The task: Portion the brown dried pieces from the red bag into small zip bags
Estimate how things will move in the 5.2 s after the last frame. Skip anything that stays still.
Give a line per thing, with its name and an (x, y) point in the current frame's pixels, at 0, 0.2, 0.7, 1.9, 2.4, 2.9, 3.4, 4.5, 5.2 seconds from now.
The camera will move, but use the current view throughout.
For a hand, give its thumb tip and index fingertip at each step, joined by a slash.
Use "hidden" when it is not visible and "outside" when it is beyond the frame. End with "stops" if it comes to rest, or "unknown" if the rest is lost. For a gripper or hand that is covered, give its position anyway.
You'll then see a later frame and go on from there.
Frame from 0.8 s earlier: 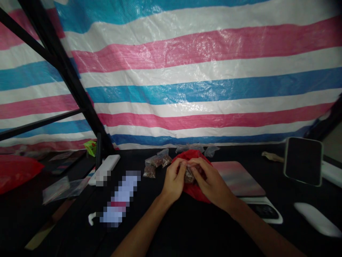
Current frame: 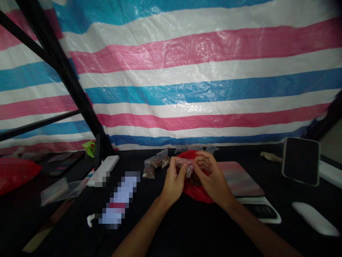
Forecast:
small clear zip bag of brown pieces: (186, 168) (187, 169) (188, 171) (189, 171) (189, 173) (189, 175) (191, 174) (236, 175) (236, 175)
left hand: (186, 163)/(185, 164) (187, 164)/(186, 165) (189, 166)/(189, 166) (188, 167)/(190, 166) (189, 167)/(192, 166) (190, 168)/(188, 172) (187, 166)/(186, 171) (184, 173)/(191, 170) (183, 173)/(181, 160)
right hand: (193, 163)/(196, 155) (194, 163)/(198, 158) (194, 163)/(194, 155) (192, 164)/(194, 156) (192, 165)/(193, 159) (190, 167)/(192, 159) (189, 167)/(191, 159) (202, 170)/(196, 167) (207, 174)/(198, 169)

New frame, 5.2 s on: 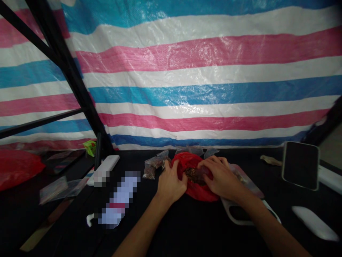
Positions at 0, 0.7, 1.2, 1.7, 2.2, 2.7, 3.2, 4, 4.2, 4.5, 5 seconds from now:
small clear zip bag with red seal line: hidden hidden hidden hidden hidden (180, 151) (181, 150) (182, 162) (187, 168) (185, 170) (185, 173)
small clear scoop cup: (204, 173) (195, 177) (195, 175) (196, 170) (204, 156) (197, 178) (196, 178) (197, 166) (196, 167) (192, 167) (190, 170)
left hand: (183, 174)/(181, 162) (185, 176)/(182, 162) (186, 177)/(183, 162) (176, 168)/(180, 160) (170, 162)/(171, 155) (175, 152)/(174, 152) (178, 151)/(181, 149) (179, 164)/(186, 154) (186, 173)/(190, 160) (193, 177)/(191, 162) (196, 181)/(192, 162)
right hand: (207, 176)/(198, 171) (201, 182)/(194, 177) (197, 180)/(191, 173) (199, 173)/(194, 165) (207, 161)/(205, 153) (201, 186)/(193, 180) (200, 188)/(194, 180) (203, 172)/(196, 163) (200, 174)/(193, 164) (198, 171)/(188, 164) (194, 174)/(187, 168)

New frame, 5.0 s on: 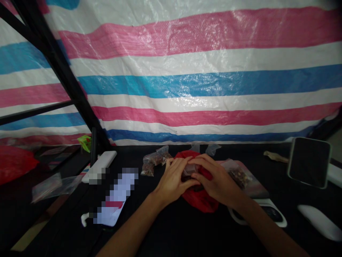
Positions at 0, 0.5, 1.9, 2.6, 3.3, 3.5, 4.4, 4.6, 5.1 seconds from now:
small clear zip bag of brown pieces: (238, 175) (231, 161) hidden hidden hidden hidden hidden hidden hidden
small clear zip bag with red seal line: (186, 171) (189, 167) (188, 170) (163, 154) (173, 163) (176, 166) (172, 164) (172, 163) (169, 163)
left hand: (197, 179)/(193, 159) (193, 172)/(192, 161) (197, 177)/(192, 160) (170, 155)/(168, 157) unknown
right hand: (196, 172)/(188, 166) (215, 155)/(211, 149) (193, 168)/(188, 164) (199, 172)/(189, 167) (208, 174)/(193, 167) (201, 172)/(193, 169) (196, 176)/(193, 173) (201, 175)/(195, 170) (198, 177)/(192, 173)

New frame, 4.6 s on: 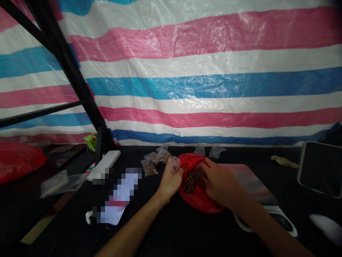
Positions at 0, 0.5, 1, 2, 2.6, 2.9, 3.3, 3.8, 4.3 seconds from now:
small clear zip bag with red seal line: (175, 164) (172, 164) (178, 165) (185, 170) (177, 167) (170, 163) (174, 165) (174, 164) (177, 166)
small clear scoop cup: (199, 173) (198, 176) (195, 167) (195, 167) (196, 175) (195, 176) (194, 176) (195, 173) (196, 172)
left hand: (183, 169)/(184, 162) (186, 167)/(184, 161) (179, 165)/(180, 164) (188, 169)/(187, 168) (187, 175)/(179, 163) (181, 169)/(174, 159) (191, 179)/(178, 161) (189, 174)/(177, 161) (189, 175)/(182, 166)
right hand: (205, 177)/(199, 172) (201, 179)/(195, 175) (199, 172)/(192, 165) (198, 166)/(193, 165) (205, 181)/(198, 178) (206, 182)/(196, 179) (205, 182)/(195, 178) (203, 180)/(193, 173) (198, 176)/(195, 169)

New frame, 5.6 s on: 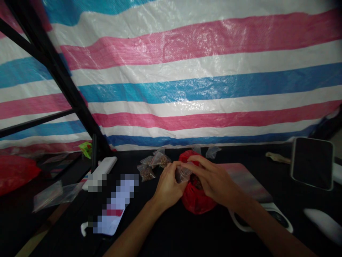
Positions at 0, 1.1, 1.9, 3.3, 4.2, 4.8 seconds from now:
small clear zip bag with red seal line: (182, 173) (175, 170) (173, 168) (176, 170) (183, 169) (183, 170)
small clear scoop cup: (187, 170) (196, 172) (189, 174) (190, 174) hidden hidden
left hand: (186, 178)/(186, 166) (185, 175)/(180, 168) (181, 167)/(175, 157) (182, 171)/(176, 159) (192, 174)/(189, 165) (189, 177)/(183, 154)
right hand: (200, 174)/(180, 163) (203, 175)/(195, 169) (197, 179)/(190, 174) (191, 176)/(185, 167) (195, 162)/(195, 154) (182, 182)/(180, 157)

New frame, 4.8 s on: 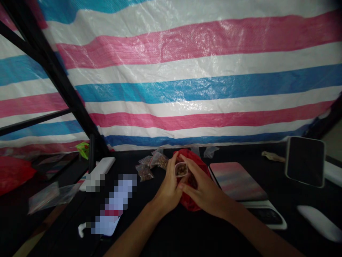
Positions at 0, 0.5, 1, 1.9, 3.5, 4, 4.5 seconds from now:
small clear zip bag with red seal line: (181, 171) (214, 154) (221, 168) hidden (228, 172) (232, 172) (233, 173)
left hand: (187, 177)/(181, 154) (179, 169)/(178, 155) (182, 176)/(187, 170) (194, 204)/(196, 209) (190, 196)/(194, 201) (191, 201)/(197, 206) (194, 204)/(203, 207)
right hand: (180, 182)/(178, 157) (212, 154)/(206, 152) (224, 170)/(212, 157) unknown

